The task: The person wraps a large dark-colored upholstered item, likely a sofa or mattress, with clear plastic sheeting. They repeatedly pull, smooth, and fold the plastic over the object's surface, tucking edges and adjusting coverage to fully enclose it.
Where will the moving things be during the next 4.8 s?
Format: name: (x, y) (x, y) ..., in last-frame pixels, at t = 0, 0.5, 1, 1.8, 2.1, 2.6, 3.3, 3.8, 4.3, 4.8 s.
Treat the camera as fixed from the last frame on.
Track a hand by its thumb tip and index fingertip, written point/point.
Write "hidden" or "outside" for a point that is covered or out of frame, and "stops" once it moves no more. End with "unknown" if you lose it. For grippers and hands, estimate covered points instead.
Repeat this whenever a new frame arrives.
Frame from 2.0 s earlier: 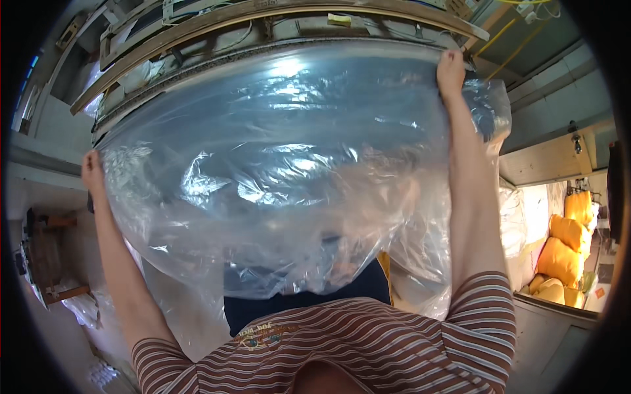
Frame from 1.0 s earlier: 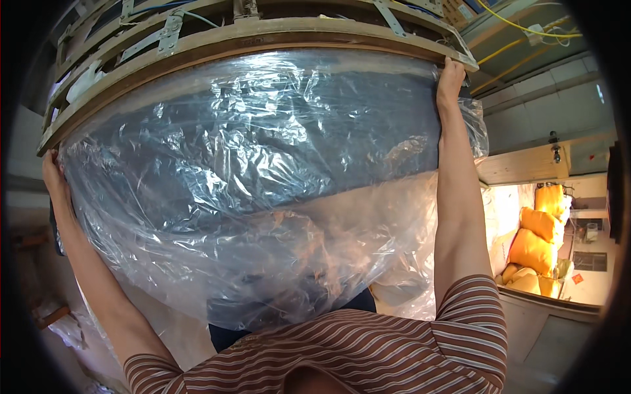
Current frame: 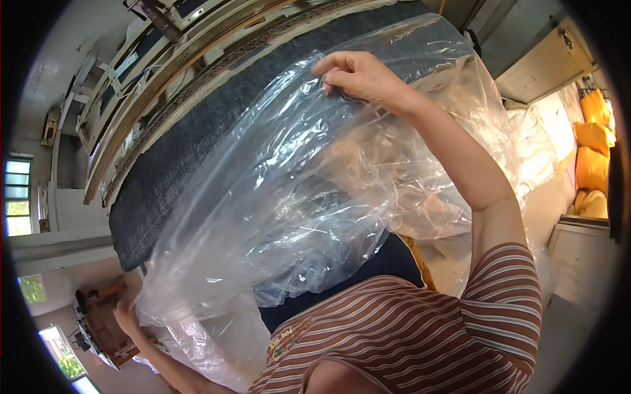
large clear plastic sheet: (306, 187) (341, 167) (368, 152) (349, 132) (341, 149) (277, 193) (240, 218) (248, 167) (330, 198) (306, 165)
left hand: (129, 303)/(123, 300) (310, 63)/(313, 50) (309, 56)/(308, 49) (118, 245)/(120, 242) (114, 263)/(116, 266) (110, 220)/(110, 222) (97, 236)/(98, 238) (105, 223)/(108, 222) (108, 208)/(108, 207) (114, 248)/(111, 248)
right hand: (329, 79)/(318, 75) (353, 91)/(329, 64) (383, 41)/(388, 37) outside (423, 24)/(425, 12) outside (287, 205)/(272, 182) (378, 184)/(376, 162) unknown

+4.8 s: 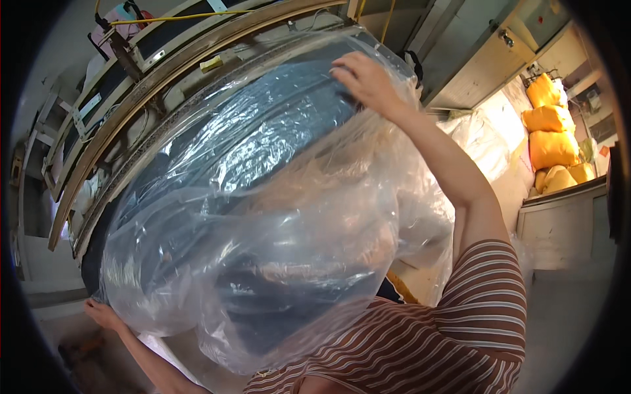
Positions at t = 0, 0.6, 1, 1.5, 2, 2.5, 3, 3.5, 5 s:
large clear plastic sheet: (271, 202) (260, 202) (263, 223) (227, 221) (238, 200) (243, 192) (249, 179) (259, 231) (304, 212)
left hand: (90, 300)/(86, 300) (86, 310)/(86, 311) (115, 377)/(108, 374) (76, 333)/(76, 325) (76, 254)/(76, 255) (74, 252)/(79, 253) (79, 249)/(82, 248) (79, 331)/(82, 339) (360, 199)/(347, 190)
right hand: (337, 77)/(338, 61) (322, 45)/(327, 46) (302, 61)/(307, 56) outside (339, 21)/(344, 22) (349, 19)/(358, 22) (373, 6)/(363, 13) (370, 212)/(377, 195) (376, 161)/(362, 164)

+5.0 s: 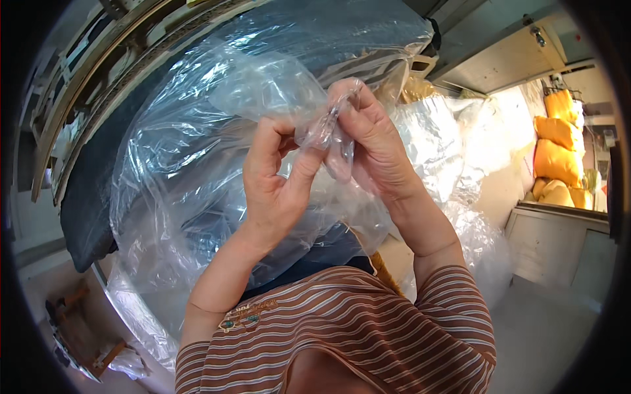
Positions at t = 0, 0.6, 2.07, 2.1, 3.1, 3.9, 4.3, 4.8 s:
large clear plastic sheet: (251, 158) (229, 170) (213, 166) (214, 163) (243, 117) (225, 109) (208, 133) (254, 109)
left hand: (326, 150)/(312, 137) (299, 168)/(263, 113) (225, 130)/(237, 111) (219, 123)/(232, 109) (181, 22)/(172, 41) (163, 21)/(173, 27) (260, 111)/(266, 97) (146, 93)/(144, 96)
right hand: (350, 105)/(334, 107) (308, 111)/(304, 94) (239, 50)/(241, 44) (234, 37)/(233, 35) outside outside outside outside

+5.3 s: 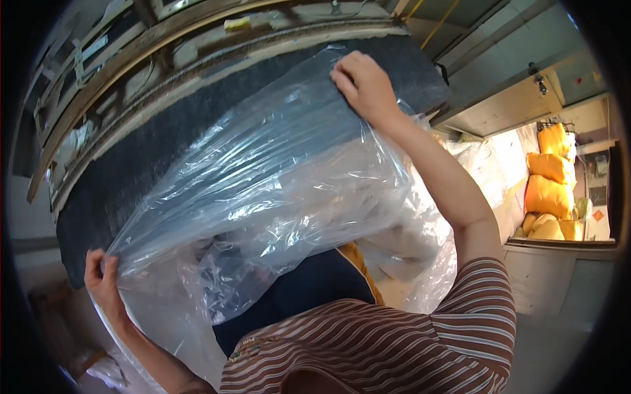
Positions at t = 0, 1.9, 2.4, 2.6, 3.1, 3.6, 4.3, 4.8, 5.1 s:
large clear plastic sheet: (276, 192) (213, 178) (216, 195) (223, 224) (259, 279) (240, 304) (184, 261) (275, 191) (287, 176)
left hand: (112, 258)/(107, 263) (77, 158)/(81, 165) (65, 240)/(67, 236) (69, 254)/(62, 243) (270, 228)/(272, 224) (247, 267)/(248, 252) (66, 214)/(68, 212) (81, 258)/(79, 255) (57, 254)/(54, 255)
right hand: (337, 75)/(343, 73) (331, 15)/(345, 20) (310, 74)/(318, 77) (301, 146)/(312, 142) (323, 261)/(313, 239) (283, 277)/(268, 259) (497, 110)/(490, 111) (430, 61)/(437, 56) (425, 49)/(435, 43)

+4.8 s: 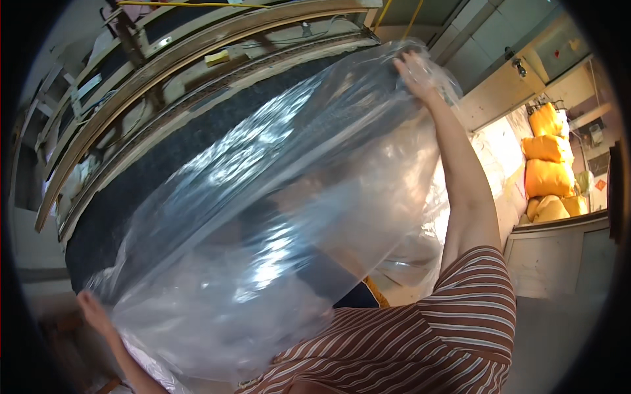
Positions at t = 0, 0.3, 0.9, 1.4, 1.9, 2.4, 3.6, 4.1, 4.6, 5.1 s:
large clear plastic sheet: (261, 212) (272, 197) (194, 261) (201, 280) (189, 287) (207, 281) (228, 249) (214, 233) (281, 262) (256, 207)
left hand: (88, 295)/(85, 292) (64, 292)/(61, 293) (62, 274)/(63, 277) (61, 270)/(62, 270) (63, 257)/(64, 258) (61, 257)/(61, 257) (65, 243)/(65, 244) (61, 245)/(60, 246) (75, 239)/(74, 237) (67, 301)/(65, 302)
right hand: (394, 65)/(401, 58) (387, 54)/(397, 45) (360, 34)/(367, 32) (261, 269)/(244, 256) (451, 155)/(444, 153) (406, 209)/(389, 204) (416, 222)/(384, 167) (339, 224)/(331, 232) (554, 124)/(556, 114) (383, 77)/(403, 68)

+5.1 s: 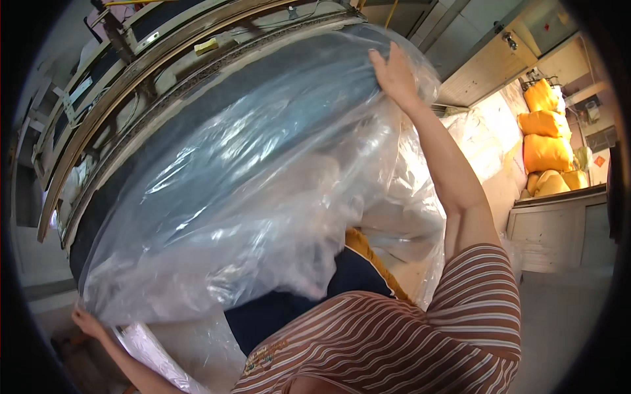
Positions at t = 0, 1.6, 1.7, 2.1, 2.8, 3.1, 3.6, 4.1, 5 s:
large clear plastic sheet: (256, 187) (188, 233) (190, 222) (199, 204) (193, 205) (200, 203) (253, 194) (277, 185) (285, 197)
left hand: (76, 307)/(74, 309) (52, 330)/(52, 322) (52, 284)/(53, 281) (63, 242)/(65, 239) (60, 256)/(63, 253) (64, 246)/(69, 246) (64, 267)/(57, 263) (123, 229)/(125, 226) (145, 303)/(146, 303)
right hand: (372, 53)/(392, 43) outside outside (351, 13)/(354, 13) (363, 5)/(362, 9) (357, 6)/(352, 10) (345, 85)/(361, 62) (360, 58)/(367, 44) (342, 38)/(342, 34)

